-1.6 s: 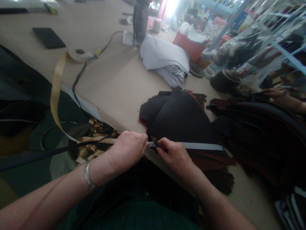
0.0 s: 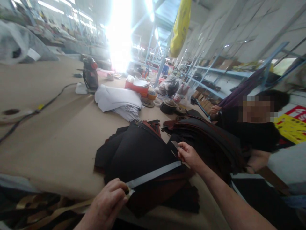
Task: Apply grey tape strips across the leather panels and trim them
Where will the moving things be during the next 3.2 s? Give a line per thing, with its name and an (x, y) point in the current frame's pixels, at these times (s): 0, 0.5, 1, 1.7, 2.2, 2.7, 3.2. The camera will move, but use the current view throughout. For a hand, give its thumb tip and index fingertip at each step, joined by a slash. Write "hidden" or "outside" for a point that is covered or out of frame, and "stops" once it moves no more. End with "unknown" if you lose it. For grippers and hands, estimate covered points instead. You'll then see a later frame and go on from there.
yellow-handled knife: (176, 146) (167, 144) (176, 178) (132, 161) (152, 136) (154, 128) (149, 133)
grey tape with tan backing: (130, 192) (127, 194) (118, 185) (124, 180) (132, 158) (126, 153) (127, 157)
black leather panel: (142, 155) (142, 156) (144, 175) (144, 170) stops
left hand: (125, 196)/(123, 207) (123, 195)/(118, 207) (117, 183)/(110, 199) (126, 179)/(121, 193) (125, 166)/(115, 179) (118, 165)/(105, 177) (116, 169)/(105, 180)
right hand: (175, 148)/(176, 150) (164, 150)/(167, 150) (173, 181)/(177, 183) (126, 175)/(131, 175) (146, 141)/(150, 142) (149, 132)/(151, 133) (146, 137)/(150, 140)

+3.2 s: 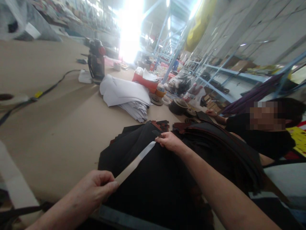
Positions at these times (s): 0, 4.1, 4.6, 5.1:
yellow-handled knife: (159, 135) (164, 132) stops
grey tape with tan backing: (135, 164) (139, 167) (133, 173) (135, 168)
right hand: (156, 140)/(160, 144) (162, 136)/(161, 135) stops

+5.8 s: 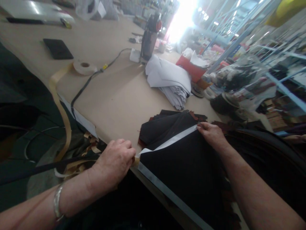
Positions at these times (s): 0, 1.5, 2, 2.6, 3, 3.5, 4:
yellow-handled knife: (200, 125) (200, 124) (201, 125) (201, 125) (201, 125) (159, 144) (145, 142)
grey tape with tan backing: (160, 147) (163, 145) (161, 145) (161, 145) (162, 145) (147, 151) (141, 153)
left hand: (130, 156)/(130, 162) (147, 162)/(133, 175) (134, 155)/(122, 168) (133, 154)/(126, 166) (132, 156)/(125, 165) (133, 156)/(127, 164) (134, 154)/(127, 162)
right hand: (197, 127)/(196, 126) (197, 126)/(195, 126) (198, 127)/(197, 127) (198, 127)/(197, 126) (198, 127)/(197, 127) (157, 144)/(156, 144) (145, 149)/(148, 143)

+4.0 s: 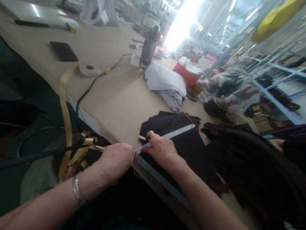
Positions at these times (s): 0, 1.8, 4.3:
yellow-handled knife: (144, 139) (160, 150) (253, 198)
grey tape with tan backing: (142, 148) (146, 138) (203, 187)
left hand: (135, 149)/(129, 157) (142, 142)/(140, 149) (202, 192)/(187, 200)
right hand: (145, 145)/(148, 140) (157, 146)/(159, 147) (241, 195)/(230, 186)

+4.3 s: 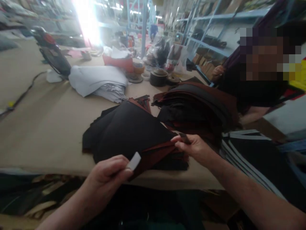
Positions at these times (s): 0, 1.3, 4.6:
yellow-handled knife: (185, 139) (180, 127) (164, 131)
grey tape with tan backing: (134, 162) (150, 143) (105, 165)
right hand: (175, 142)/(173, 141) (175, 132)/(176, 134) (157, 140)/(161, 134)

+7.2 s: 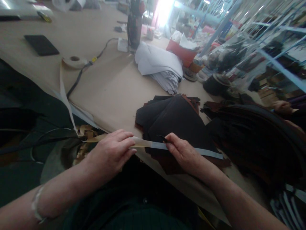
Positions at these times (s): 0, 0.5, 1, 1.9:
yellow-handled knife: (165, 139) (159, 152) (155, 145) (166, 142)
grey tape with tan backing: (146, 144) (152, 145) (151, 145) (148, 142)
left hand: (134, 147)/(136, 146) (149, 143)/(142, 146) (147, 143)/(142, 148) (147, 146)/(138, 154)
right hand: (165, 143)/(162, 145) (157, 150)/(153, 144) (157, 150)/(153, 146) (164, 133)/(167, 138)

